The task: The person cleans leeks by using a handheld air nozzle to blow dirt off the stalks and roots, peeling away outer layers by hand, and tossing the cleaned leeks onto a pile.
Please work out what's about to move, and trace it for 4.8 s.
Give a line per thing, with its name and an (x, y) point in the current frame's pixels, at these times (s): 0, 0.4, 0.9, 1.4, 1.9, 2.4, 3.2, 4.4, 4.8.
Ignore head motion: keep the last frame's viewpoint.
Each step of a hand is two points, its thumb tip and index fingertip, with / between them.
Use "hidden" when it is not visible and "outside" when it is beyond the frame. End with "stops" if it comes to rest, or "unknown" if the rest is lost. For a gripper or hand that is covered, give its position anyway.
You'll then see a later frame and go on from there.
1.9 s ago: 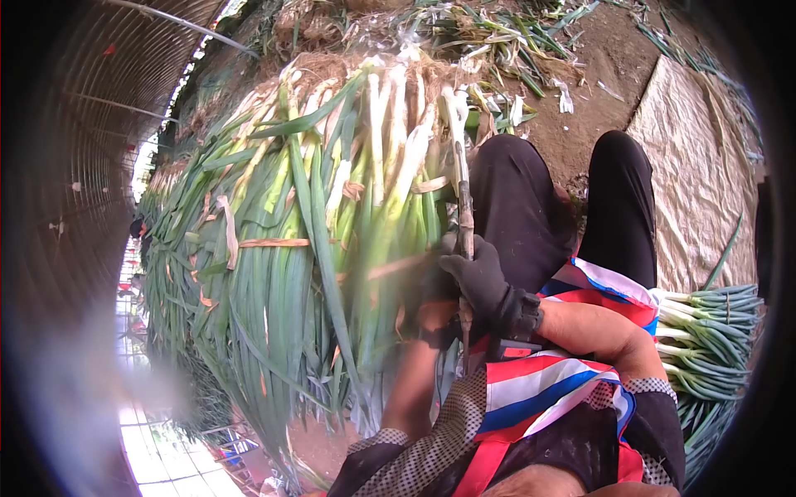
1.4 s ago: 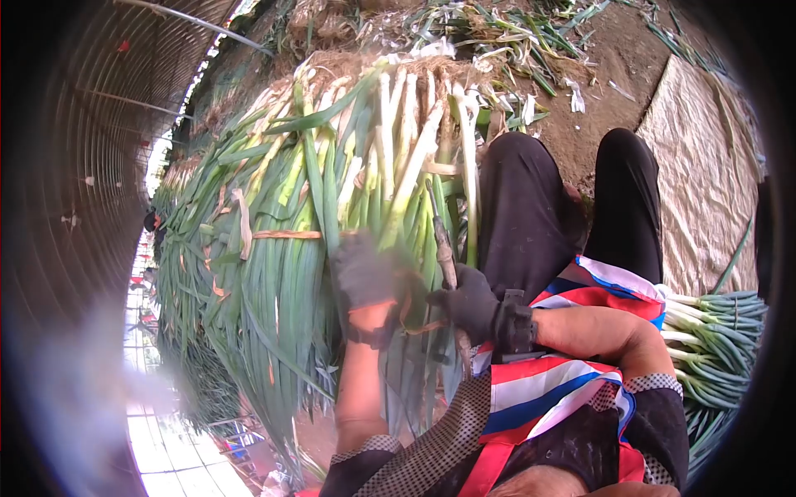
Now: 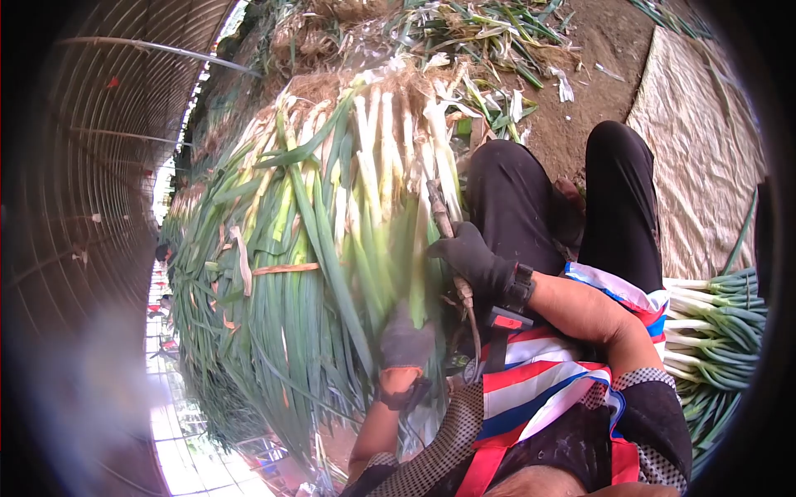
air nozzle: (444, 227) (450, 220) (453, 252) (451, 248) (469, 195) (432, 256) (420, 291) (362, 186) (373, 196)
thick leek: (418, 248) (419, 248) (427, 173) (417, 191) (439, 190) (435, 198) (435, 198) hidden hidden
leek: hidden hidden (371, 188) (371, 188) (371, 188) (371, 188) (369, 214) (350, 188) (344, 226)
left hand: (427, 320)/(409, 297) (433, 308)/(420, 286) (436, 190)/(423, 186) (413, 214)/(416, 217) (431, 253)/(417, 240) (352, 253)/(337, 251) (381, 242)/(365, 240) (381, 251)/(372, 250) (366, 276)/(371, 274)
right hand: (435, 240)/(445, 251) (437, 243)/(444, 248) (435, 279)/(440, 278) (435, 272)/(437, 273) (445, 225)/(442, 228) (426, 288)/(434, 289) (419, 327)/(424, 317) (356, 209)/(368, 208) (363, 223)/(372, 226)

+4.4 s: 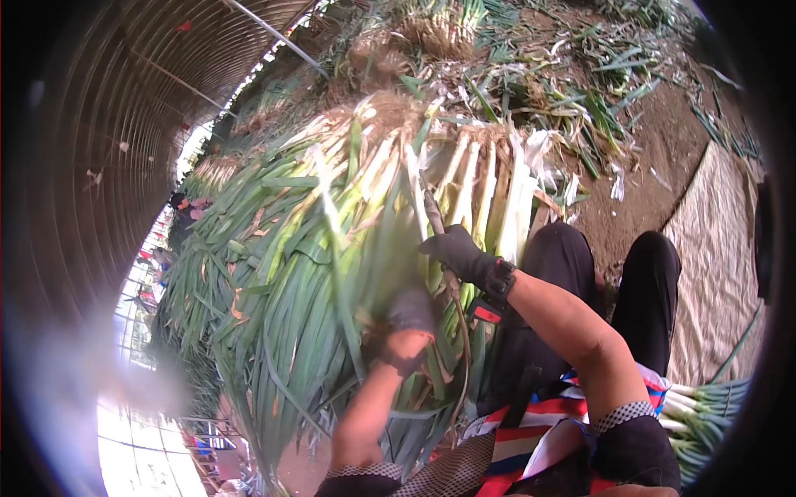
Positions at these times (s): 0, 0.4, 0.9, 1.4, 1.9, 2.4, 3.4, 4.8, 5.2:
air nozzle: (437, 226) (448, 241) (473, 308) (500, 331) (499, 323) (498, 271) (510, 276) (475, 330) (451, 356)
leek: (420, 224) (406, 260) (474, 279) (504, 257) (504, 257) hidden hidden hidden hidden
loose green leek leaf: hidden hidden hidden hidden hidden hidden hidden (429, 145) (483, 152)
long leek: hidden hidden hidden hidden hidden hidden hidden (445, 231) (440, 265)
left hand: (431, 295)/(421, 291) (414, 315)/(417, 314) (465, 375)/(458, 370) (470, 315)/(463, 300) (482, 283)/(476, 278) (463, 321)/(459, 296) (471, 316)/(461, 291) (398, 74)/(400, 78) (429, 328)/(412, 314)
right hand: (425, 247)/(433, 250) (430, 263)/(436, 269) (463, 341)/(467, 344) (477, 353)/(476, 348) (479, 341)/(478, 347) (479, 288)/(479, 292) (489, 297)/(491, 302) (455, 355)/(455, 353) (439, 384)/(443, 387)

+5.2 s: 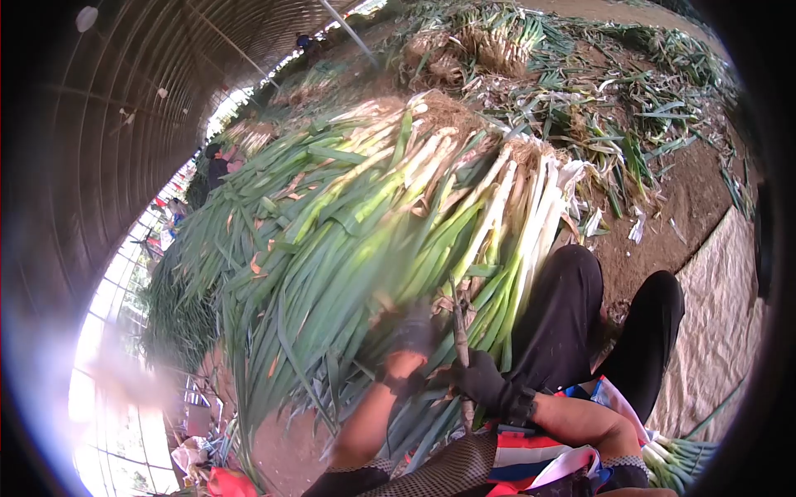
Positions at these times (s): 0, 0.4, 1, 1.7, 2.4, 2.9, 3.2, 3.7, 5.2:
air nozzle: (461, 345) (463, 345) (481, 316) (475, 263) (480, 308) (483, 314) (545, 283) (503, 320) (512, 308)
loose green leek leaf: (527, 163) (569, 181) (632, 213) stops
long leek: (468, 258) (457, 248) (454, 287) (446, 310) (452, 316) (450, 345) (517, 294) (525, 263) hidden
left hand: (445, 316)/(431, 300) (443, 289)/(439, 279) (434, 347)/(430, 335) (425, 346)/(441, 341) (442, 380)/(440, 375) (428, 412)/(439, 404) (485, 364)/(488, 353) (487, 262)/(467, 252) (524, 68)/(535, 78)
right hand: (446, 370)/(447, 374) (446, 368)/(454, 374) (463, 337)/(465, 339) (459, 281)/(463, 288) (465, 324)/(467, 333) (468, 333)/(470, 338) (522, 297)/(521, 298) (480, 334)/(476, 335) (498, 313)/(497, 319)

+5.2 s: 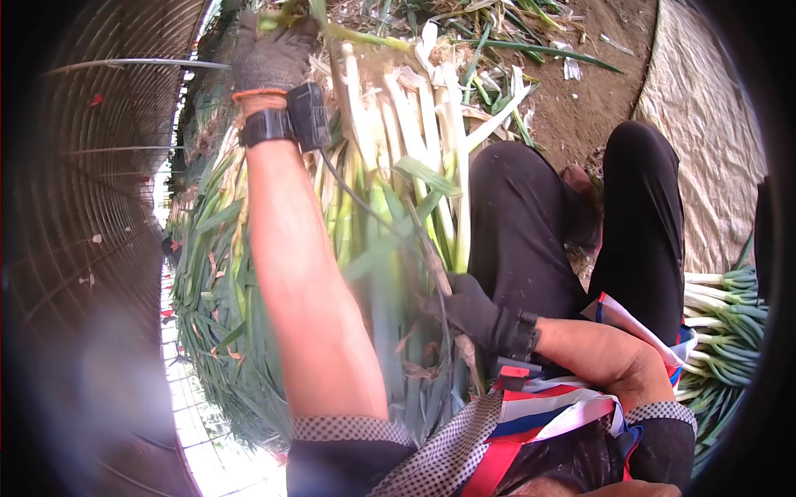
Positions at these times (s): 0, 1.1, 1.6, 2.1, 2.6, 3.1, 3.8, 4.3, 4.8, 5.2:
air nozzle: (442, 280) (410, 248) (412, 245) (443, 253) (391, 318) (395, 304) (380, 297) (382, 247) (392, 269) (393, 277)
white-stalked leek: hidden (406, 226) (391, 225) (431, 211) (404, 223) (404, 223) (404, 223) (404, 223) (404, 223) hidden
curved leek: hidden (328, 226) (328, 226) (328, 226) (328, 226) (324, 232) (317, 245) (342, 240) (336, 260) (217, 342)
left hand: (263, 21)/(290, 14) (414, 314)/(411, 305) (400, 305)/(394, 287) (438, 296)/(436, 276) (348, 262)/(340, 257) (348, 253)/(341, 250) (356, 255)/(342, 249) (379, 284)/(369, 278) (371, 284)/(366, 282) (284, 312)/(277, 288)
right hand: (425, 300)/(434, 298) (397, 273)/(401, 277) (398, 266)/(406, 273) (418, 281)/(424, 284) (389, 337)/(397, 336) (389, 327)/(397, 334) (379, 326)/(381, 327) (371, 273)/(377, 276) (384, 295)/(383, 299) (365, 316)/(380, 321)

